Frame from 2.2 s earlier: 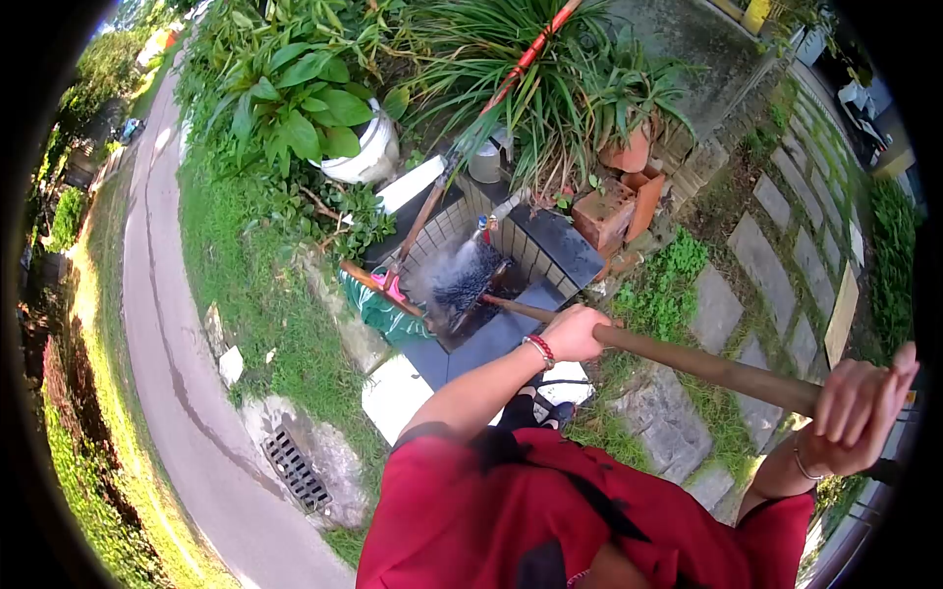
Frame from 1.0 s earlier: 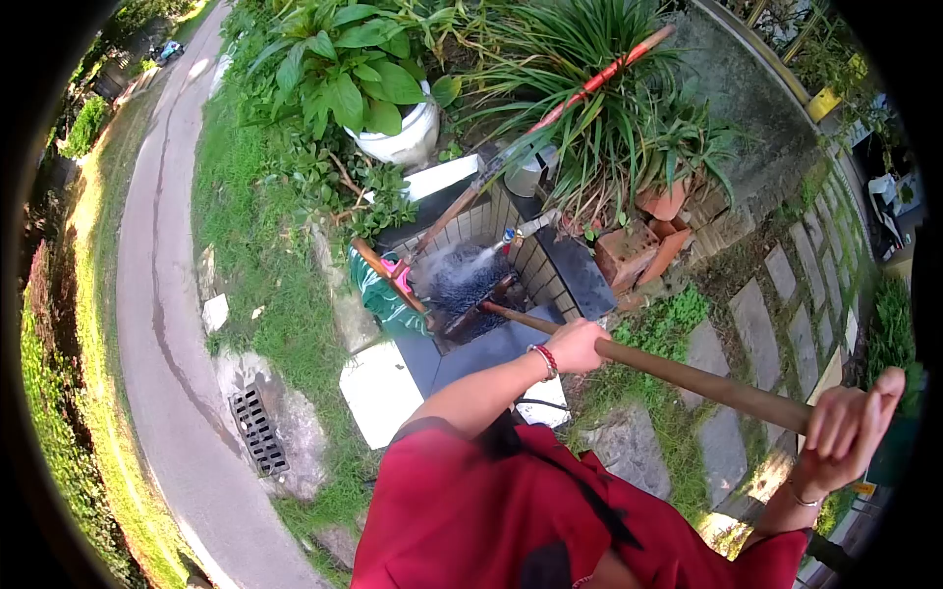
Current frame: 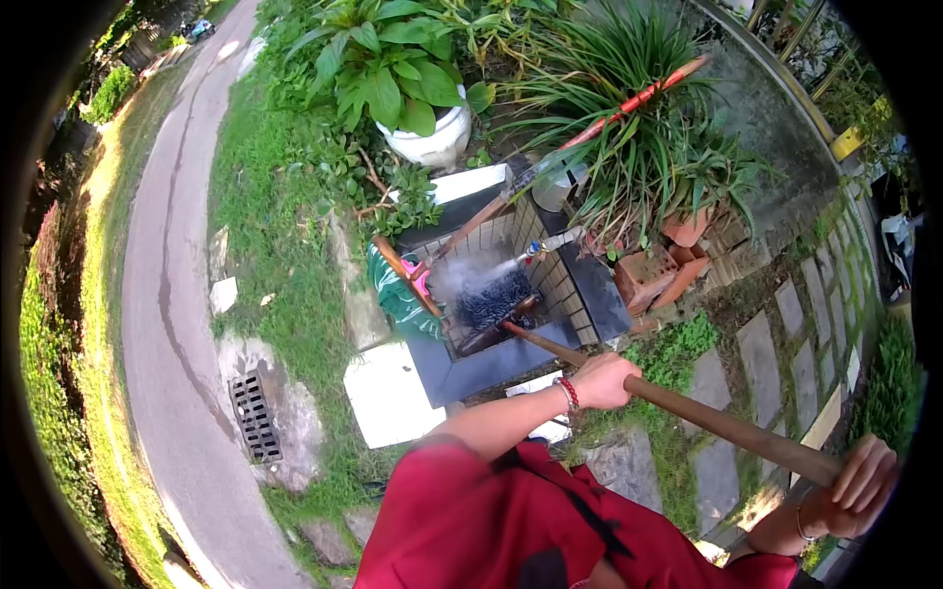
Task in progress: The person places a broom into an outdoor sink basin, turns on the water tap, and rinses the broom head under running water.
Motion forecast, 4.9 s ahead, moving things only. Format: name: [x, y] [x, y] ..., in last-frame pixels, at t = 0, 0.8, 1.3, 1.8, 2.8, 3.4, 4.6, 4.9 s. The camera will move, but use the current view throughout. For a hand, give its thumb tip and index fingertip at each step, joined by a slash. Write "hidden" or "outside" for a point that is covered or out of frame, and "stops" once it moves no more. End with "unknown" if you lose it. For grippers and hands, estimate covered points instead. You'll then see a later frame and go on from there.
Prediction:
wooden-handled mop with dark blue head: [645, 390] [630, 382] [540, 394] [659, 446] [651, 433] [610, 392] [635, 387] [644, 388]
left hand: [621, 386]/[622, 385] [597, 376]/[603, 373] [541, 456]/[541, 453] [627, 432]/[626, 429] [614, 413]/[616, 413] [581, 379]/[577, 378] [604, 385]/[603, 381] [612, 384]/[611, 383]
right hand: [877, 449]/[875, 455] [755, 456]/[772, 428] [637, 570]/[645, 561] [753, 536]/[763, 515] [792, 548]/[784, 549] [780, 485]/[772, 477] [819, 502]/[826, 495] [855, 506]/[874, 482]

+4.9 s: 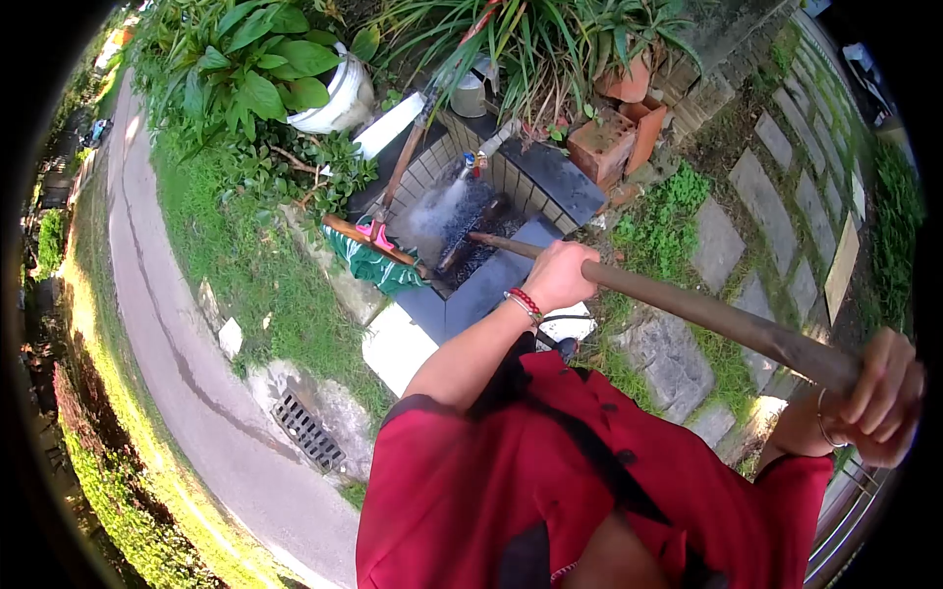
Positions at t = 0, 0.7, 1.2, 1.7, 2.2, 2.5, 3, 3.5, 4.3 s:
wooden-handled mop with dark blue head: [604, 275] [582, 256] [625, 363] [604, 375] [661, 341] [610, 317] [615, 317] [629, 334] [639, 325]
left hand: [587, 273]/[585, 273] [561, 263]/[559, 263] [598, 358]/[596, 353] [569, 366]/[572, 364] [627, 330]/[628, 330] [584, 308]/[586, 306] [594, 311]/[598, 309] [600, 322]/[602, 321] [605, 297]/[622, 279]

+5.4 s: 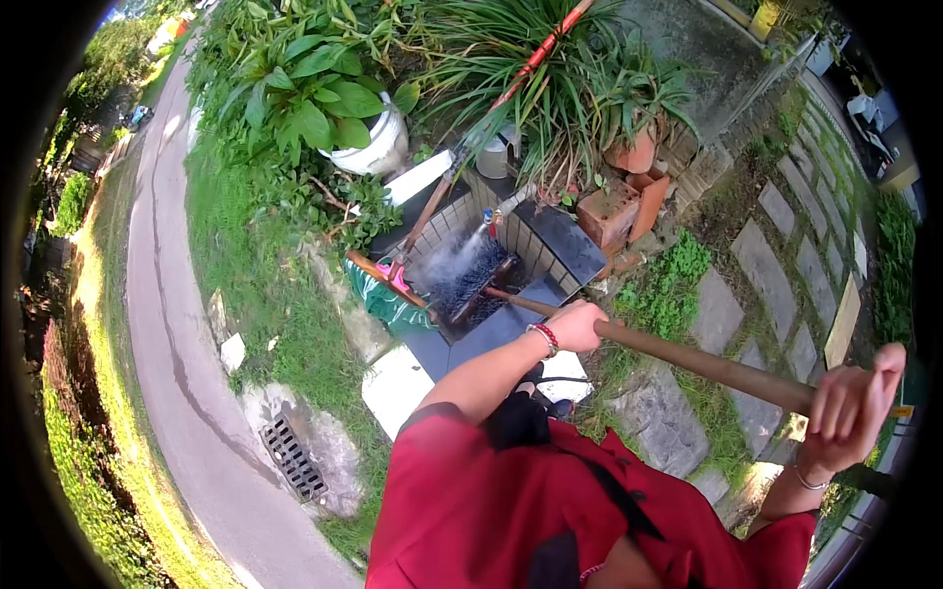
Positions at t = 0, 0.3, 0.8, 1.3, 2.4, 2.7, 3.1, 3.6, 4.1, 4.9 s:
wooden-handled mop with dark blue head: [616, 333] [580, 316] [594, 316] [616, 323] [609, 315] [633, 335] [649, 332] [632, 323] [605, 298] [601, 434]
left hand: [593, 335]/[594, 335] [562, 322]/[568, 320] [574, 326]/[581, 325] [590, 331]/[594, 331] [588, 319]/[580, 311] [594, 344]/[594, 341] [611, 342]/[609, 340] [592, 334]/[591, 332] [573, 312]/[573, 311] [569, 424]/[566, 423]
right hand: [877, 376]/[877, 362] [770, 317]/[769, 305] [812, 322]/[808, 327] [854, 351]/[852, 361] [759, 343]/[755, 348] [823, 401]/[799, 441] [851, 404]/[840, 422] [811, 366]/[808, 373] [786, 296]/[773, 299] [686, 544]/[689, 536]

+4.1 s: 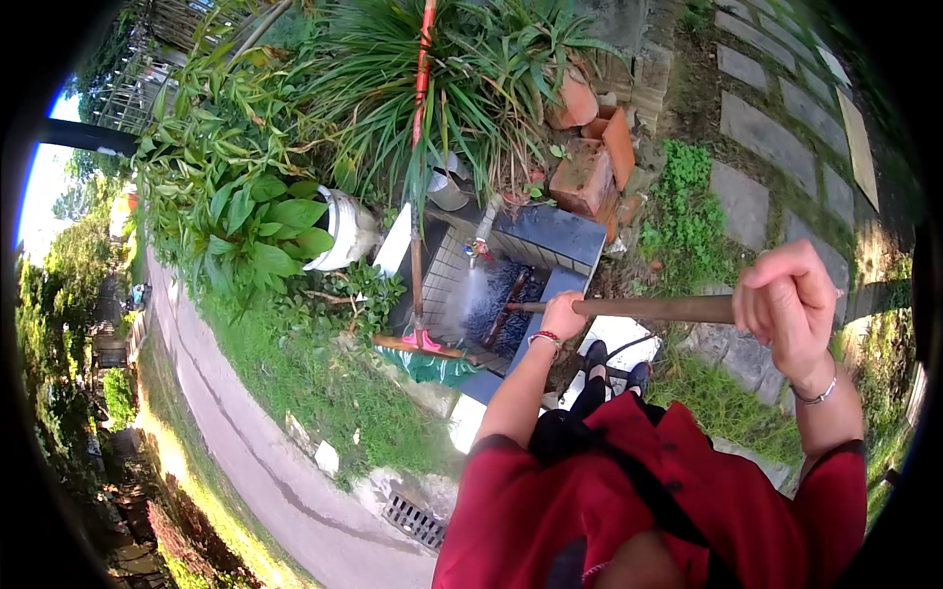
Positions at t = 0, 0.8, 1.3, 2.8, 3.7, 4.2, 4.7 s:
wooden-handled mop with dark blue head: [594, 306] [667, 411] [712, 352] [635, 310] [663, 402] [666, 377] [639, 354]
left hand: [587, 309]/[587, 307] [635, 411]/[633, 409] [678, 357]/[674, 352] [625, 306]/[622, 309] [633, 399]/[631, 401] [635, 376]/[634, 377] [611, 347]/[610, 345]
right hand: [786, 256]/[766, 273] [787, 485]/[789, 474] [828, 395]/[819, 377] [749, 292]/[736, 262] [781, 470]/[778, 464] [774, 438]/[770, 427] [739, 420]/[729, 388]

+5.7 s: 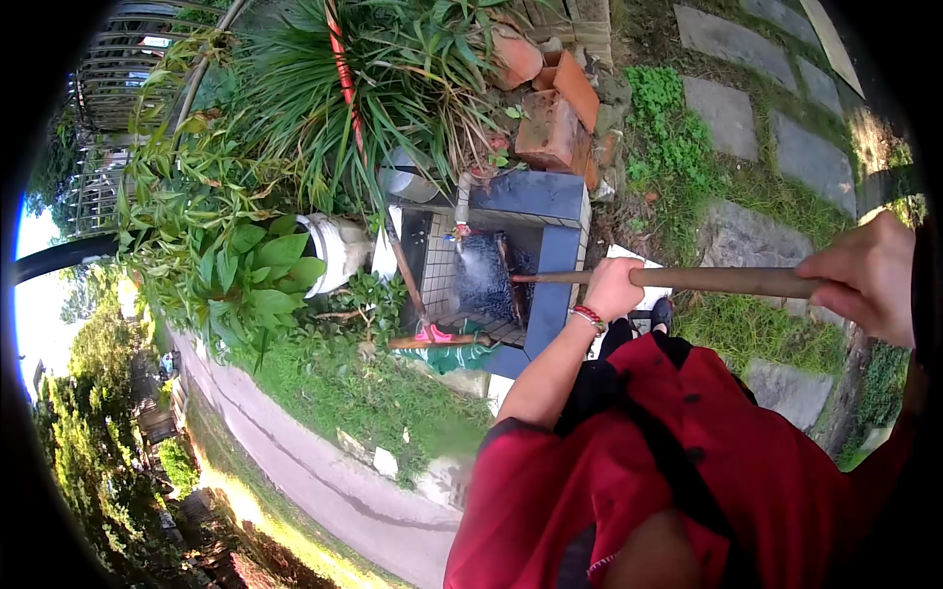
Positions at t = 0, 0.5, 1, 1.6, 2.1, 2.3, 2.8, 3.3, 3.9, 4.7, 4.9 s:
wooden-handled mop with dark blue head: [648, 277] [633, 259] [632, 279] [693, 341] [667, 281] [653, 279] [625, 267] [628, 269] [692, 278] [621, 287] [643, 315]
left hand: [637, 281]/[637, 279] [629, 268]/[623, 268] [601, 285]/[604, 282] [660, 342]/[661, 346] [634, 290]/[632, 287] [628, 288]/[627, 286] [612, 270]/[609, 271] [617, 273]/[618, 273] [675, 291]/[679, 288] [595, 300]/[596, 297] [619, 323]/[619, 322]
right hand: [816, 299]/[801, 281] [789, 230]/[770, 206] [800, 286]/[795, 268] [837, 393]/[837, 382] [812, 308]/[791, 284] [796, 306]/[772, 281] [765, 275]/[745, 259] [780, 273]/[767, 253] [857, 296]/[846, 268] [787, 311]/[780, 296] [807, 354]/[807, 348]

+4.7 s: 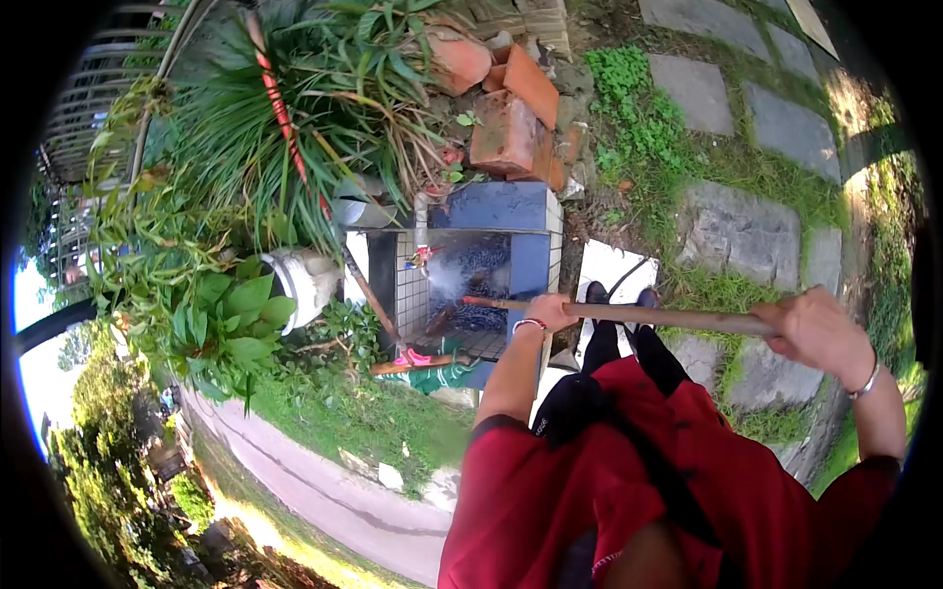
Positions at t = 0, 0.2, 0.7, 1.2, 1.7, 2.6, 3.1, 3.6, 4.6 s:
wooden-handled mop with dark blue head: [591, 311] [619, 330] [662, 342] [650, 329] [627, 334] [621, 323] [598, 321] [504, 388] [463, 383]
left hand: [568, 316]/[570, 312] [597, 334]/[597, 332] [640, 351]/[636, 346] [626, 333]/[624, 333] [609, 331]/[608, 331] [607, 319]/[612, 314] [594, 312]/[596, 306] [539, 339]/[534, 335] [501, 319]/[497, 322]
right hand: [776, 338]/[768, 322] [800, 362]/[800, 357] [828, 363]/[825, 355] [809, 355]/[799, 343] [767, 388]/[746, 352] [804, 363]/[787, 336] [865, 241]/[846, 229] outside/[789, 559] [522, 549]/[549, 546]

